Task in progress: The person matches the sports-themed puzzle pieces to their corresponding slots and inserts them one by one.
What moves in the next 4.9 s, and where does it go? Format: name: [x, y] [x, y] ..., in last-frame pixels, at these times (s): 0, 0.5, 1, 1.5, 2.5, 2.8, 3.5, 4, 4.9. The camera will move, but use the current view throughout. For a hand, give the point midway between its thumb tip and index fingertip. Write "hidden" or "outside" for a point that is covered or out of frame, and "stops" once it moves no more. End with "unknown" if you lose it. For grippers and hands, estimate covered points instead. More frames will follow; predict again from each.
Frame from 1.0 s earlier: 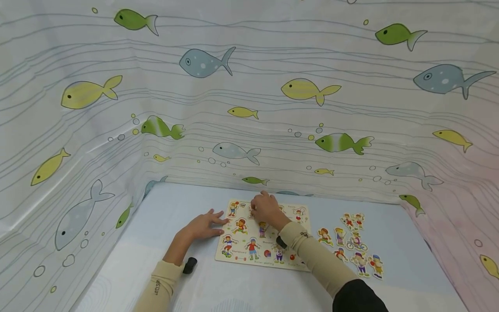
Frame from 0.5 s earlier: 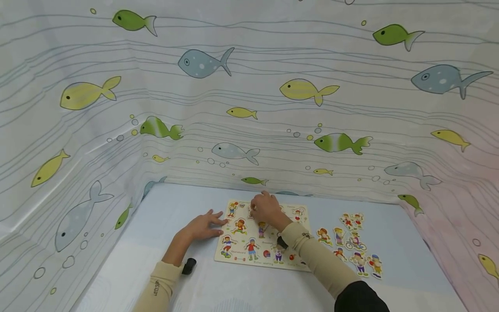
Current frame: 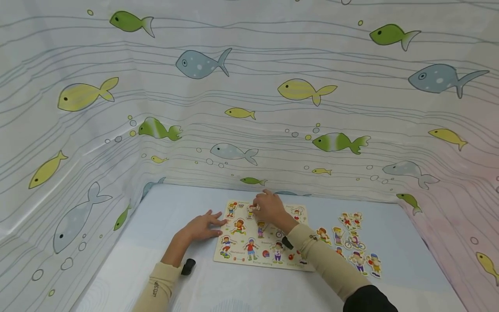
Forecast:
right hand: [248, 210] [257, 209] [264, 210] [273, 213] [290, 217] [296, 216] [310, 217] [319, 218] [333, 219]

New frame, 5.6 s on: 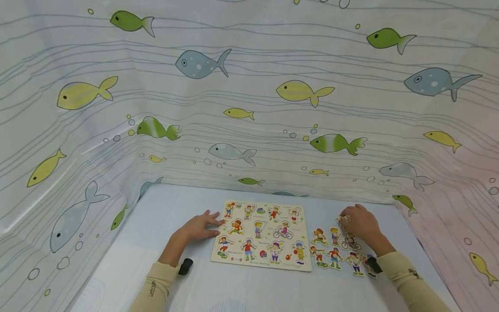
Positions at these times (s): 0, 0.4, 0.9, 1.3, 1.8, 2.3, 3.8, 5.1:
puzzle piece of a soccer player in a red shirt: [344, 219] [344, 219] [344, 220] [344, 220] [342, 220] [340, 218] [308, 212] [287, 212]
right hand: [337, 222] [340, 222] [342, 222] [341, 222] [340, 221] [338, 220] [305, 212] [283, 211]

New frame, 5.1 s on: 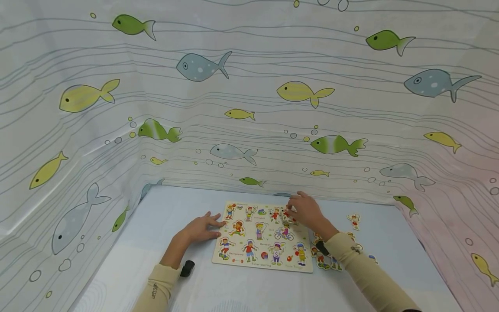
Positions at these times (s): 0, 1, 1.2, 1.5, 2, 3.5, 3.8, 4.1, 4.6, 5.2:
puzzle piece of a soccer player in a red shirt: [288, 213] [277, 215] stops
right hand: [284, 213] [273, 214] stops

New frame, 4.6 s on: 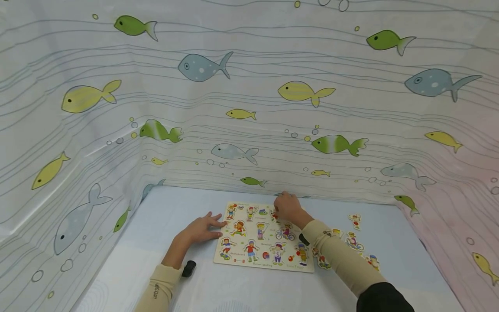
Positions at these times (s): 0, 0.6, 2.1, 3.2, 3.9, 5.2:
right hand: [272, 215] [274, 213] [296, 216] [319, 216] [334, 219] [352, 222]

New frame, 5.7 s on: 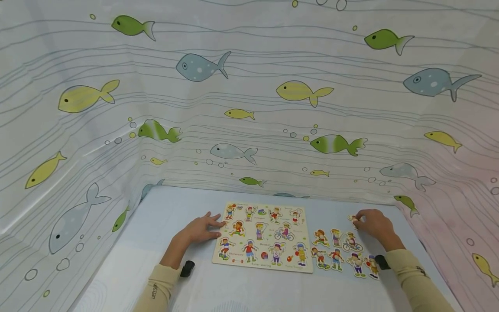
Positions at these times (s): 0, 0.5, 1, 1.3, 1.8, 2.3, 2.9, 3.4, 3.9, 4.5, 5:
puzzle piece of a child in a white top and red shorts: [355, 221] [354, 221] [354, 221] [354, 221] [353, 221] [347, 216] [336, 210] [327, 209] [320, 209] [311, 210] [305, 213]
right hand: [353, 224] [355, 224] [353, 224] [353, 224] [353, 223] [345, 219] [332, 212] [324, 211] [318, 211] [309, 212] [302, 216]

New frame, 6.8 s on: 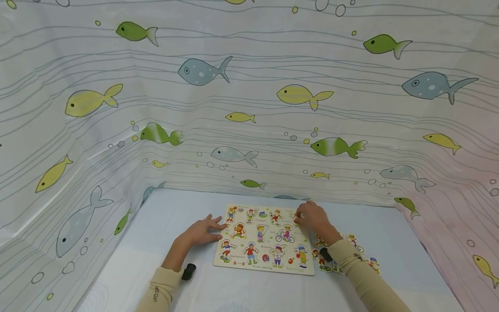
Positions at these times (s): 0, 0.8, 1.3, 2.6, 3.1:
right hand: [292, 221] [294, 221] [296, 220] [306, 232] [310, 237]

